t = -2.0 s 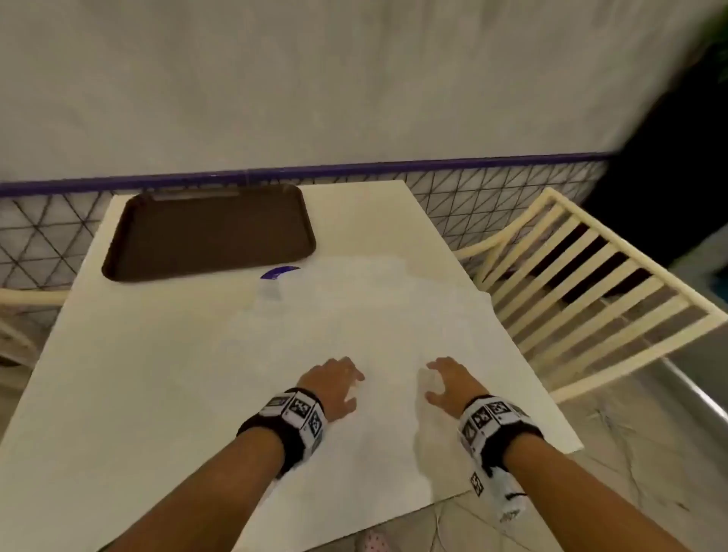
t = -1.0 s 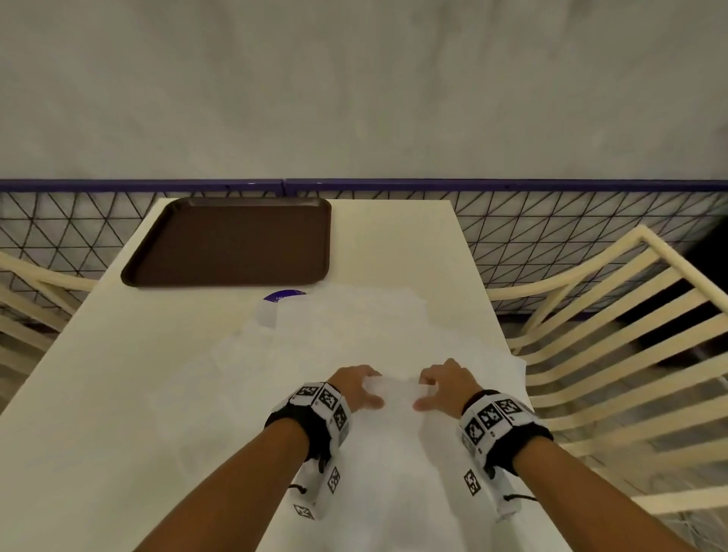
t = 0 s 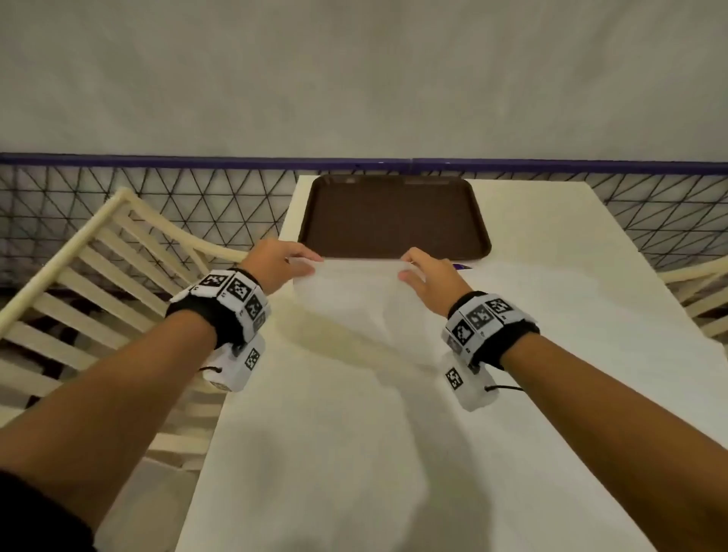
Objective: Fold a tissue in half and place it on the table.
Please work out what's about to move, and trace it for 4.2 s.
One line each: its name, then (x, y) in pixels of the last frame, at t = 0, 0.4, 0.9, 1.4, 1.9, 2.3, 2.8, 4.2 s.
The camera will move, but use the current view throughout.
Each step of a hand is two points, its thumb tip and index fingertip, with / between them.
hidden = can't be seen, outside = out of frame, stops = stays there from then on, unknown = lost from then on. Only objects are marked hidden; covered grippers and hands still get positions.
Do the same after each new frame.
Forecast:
white paper tissue: (356, 290) (324, 248) (325, 347) (327, 340) (332, 329) (330, 328) (337, 328) (330, 329)
left hand: (312, 262)/(320, 256) (273, 217)/(277, 214) (282, 368)/(283, 369) (286, 339)/(279, 347) (293, 321)/(279, 330) (294, 319)/(279, 327) (294, 319)/(313, 303) (348, 365)/(342, 338)
right hand: (401, 272)/(401, 270) (369, 211)/(362, 215) (368, 369)/(366, 372) (359, 329)/(369, 329) (365, 314)/(384, 317) (367, 311)/(385, 315) (366, 312)/(385, 309) (376, 360)/(376, 338)

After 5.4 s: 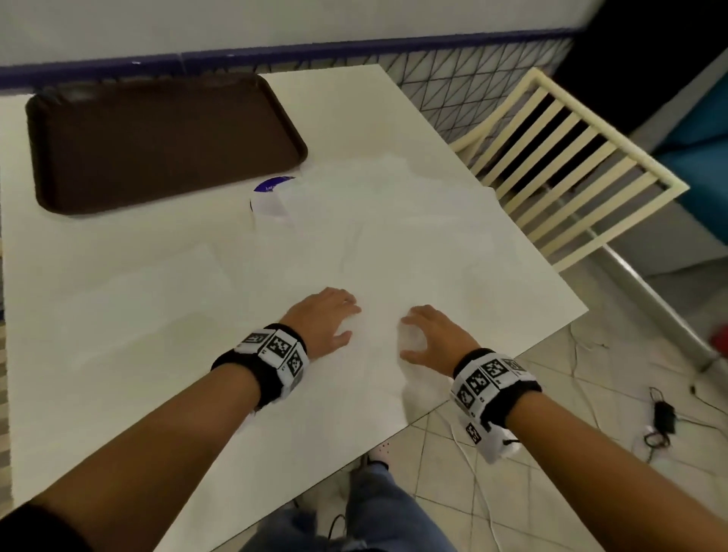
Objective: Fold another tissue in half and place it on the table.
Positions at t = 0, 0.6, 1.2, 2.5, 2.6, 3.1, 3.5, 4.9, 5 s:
white paper tissue: (375, 336) (388, 342) (396, 302) (224, 313) (177, 354) (175, 387) (189, 382) (187, 373) (187, 374)
left hand: (355, 326)/(363, 298) (376, 307)/(382, 302) (380, 290)/(383, 294) (174, 378)/(170, 380) (137, 416)/(129, 423) (113, 417)/(102, 419) (120, 417)/(115, 419) (186, 386)/(129, 387) (188, 386)/(127, 388)
right hand: (399, 352)/(400, 317) (402, 332)/(402, 321) (410, 307)/(410, 309) (271, 317)/(249, 323) (243, 343)/(227, 351) (223, 352)/(235, 354) (230, 352)/(245, 350) (224, 340)/(249, 338) (224, 338)/(247, 334)

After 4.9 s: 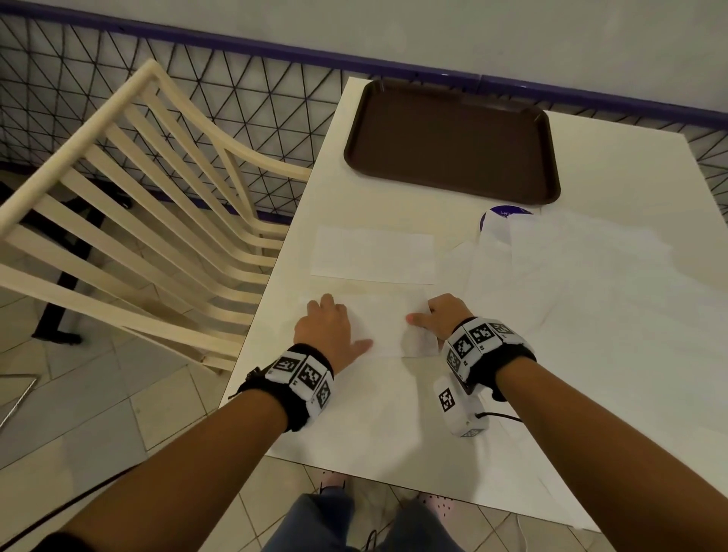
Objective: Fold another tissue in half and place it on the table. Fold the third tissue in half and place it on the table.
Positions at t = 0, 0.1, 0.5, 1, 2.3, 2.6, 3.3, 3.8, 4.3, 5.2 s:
white paper tissue: (371, 326) (371, 326) (369, 324) (369, 325) (369, 325) (370, 322) (384, 197) (372, 248) stops
left hand: (370, 335)/(333, 310) (370, 336)/(332, 309) (373, 336)/(331, 305) (373, 337)/(333, 302) (341, 359)/(350, 317) (342, 345)/(359, 311) (351, 195)/(365, 177) (306, 302)/(332, 281) (334, 302)/(338, 276) (504, 357)/(513, 342)
right hand: (408, 318)/(430, 329) (409, 317)/(431, 325) (393, 327)/(400, 290) (396, 377)/(390, 340) (408, 352)/(414, 344) (390, 354)/(401, 339) (437, 208)/(415, 190) (419, 278)/(396, 246) (401, 284)/(393, 257) (561, 430)/(574, 399)

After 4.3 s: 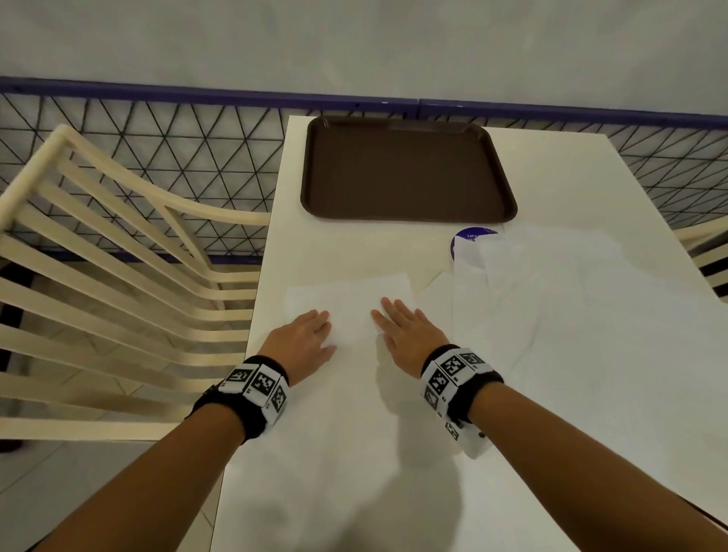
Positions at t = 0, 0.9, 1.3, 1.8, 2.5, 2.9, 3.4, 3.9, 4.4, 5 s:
white paper tissue: hidden (534, 413) (553, 428) (572, 427) (598, 328) (438, 336) (368, 417) (364, 383) (357, 371) (361, 370)
left hand: (320, 363)/(318, 333) (508, 393)/(511, 374) (538, 415)/(557, 393) (482, 426)/(513, 417) (559, 321)/(566, 309) (401, 382)/(402, 369) (327, 427)/(321, 430) (318, 393)/(310, 403) (315, 372)/(294, 385) (307, 371)/(305, 339)
right hand: (387, 332)/(373, 304) (575, 455)/(577, 416) (580, 451)/(576, 418) (615, 449)/(600, 421) (640, 376)/(611, 350) (491, 386)/(465, 368) (423, 423)/(414, 408) (401, 355)/(410, 358) (394, 343)/(411, 353) (391, 341)/(418, 346)

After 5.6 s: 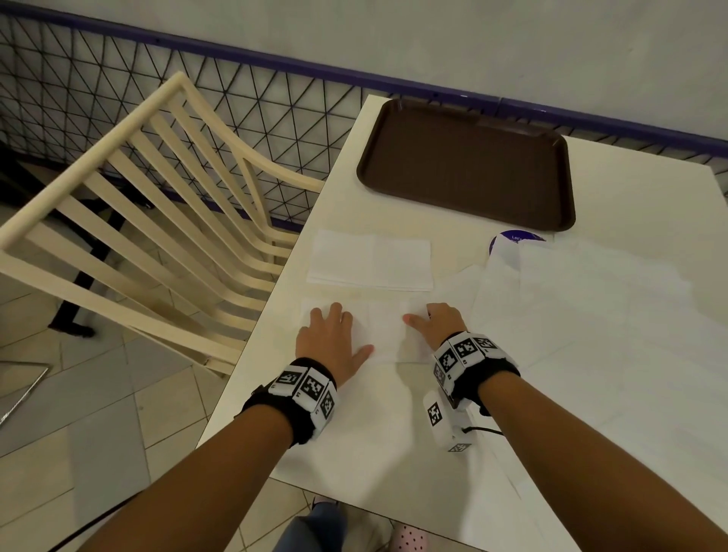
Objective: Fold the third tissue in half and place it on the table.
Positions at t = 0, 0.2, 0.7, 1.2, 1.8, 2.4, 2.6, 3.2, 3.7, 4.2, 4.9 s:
white paper tissue: (373, 330) (373, 330) (375, 329) (375, 331) (371, 331) (371, 331) (371, 331) (371, 331) (366, 319) (378, 213) (369, 251)
left hand: (369, 339)/(343, 310) (363, 337)/(336, 313) (358, 337)/(335, 306) (359, 347)/(335, 305) (364, 353)/(375, 312) (386, 374)/(386, 339) (381, 381)/(374, 350) (348, 369)/(357, 329) (336, 368)/(354, 339) (322, 195)/(356, 182) (308, 273)/(347, 250)
right hand: (406, 314)/(430, 326) (406, 309)/(425, 327) (418, 348)/(424, 325) (425, 352)/(428, 339) (374, 380)/(365, 343) (408, 380)/(395, 348) (409, 378)/(394, 348) (397, 360)/(395, 342) (403, 400)/(404, 382) (449, 214)/(422, 199) (426, 274)/(401, 246)

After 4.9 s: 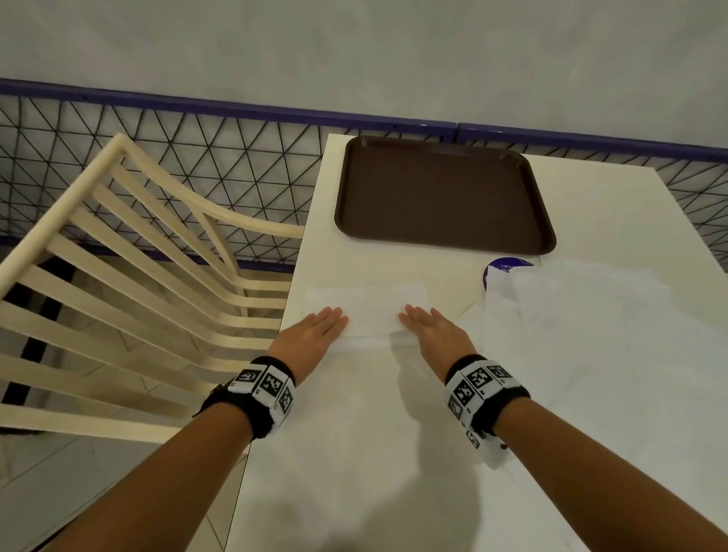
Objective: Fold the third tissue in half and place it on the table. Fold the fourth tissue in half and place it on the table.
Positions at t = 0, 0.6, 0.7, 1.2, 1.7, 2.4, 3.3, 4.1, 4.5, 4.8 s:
white paper tissue: hidden hidden hidden (568, 446) (584, 455) (557, 394) (384, 441) (372, 428) (372, 426) (380, 424)
left hand: (304, 344)/(342, 311) (368, 359)/(355, 354) (395, 372)/(389, 363) (491, 472)/(515, 429) (556, 427)/(576, 413) (503, 378)/(535, 372) (329, 471)/(303, 501) (323, 441)/(305, 470) (323, 445)/(297, 429) (343, 440)/(344, 410)
right hand: (431, 326)/(399, 298) (472, 353)/(466, 322) (518, 372)/(512, 341) (586, 487)/(595, 437) (595, 488)/(594, 443) (580, 436)/(586, 368) (444, 439)/(439, 427) (412, 399)/(440, 405) (412, 399)/(433, 407) (411, 399)/(441, 402)

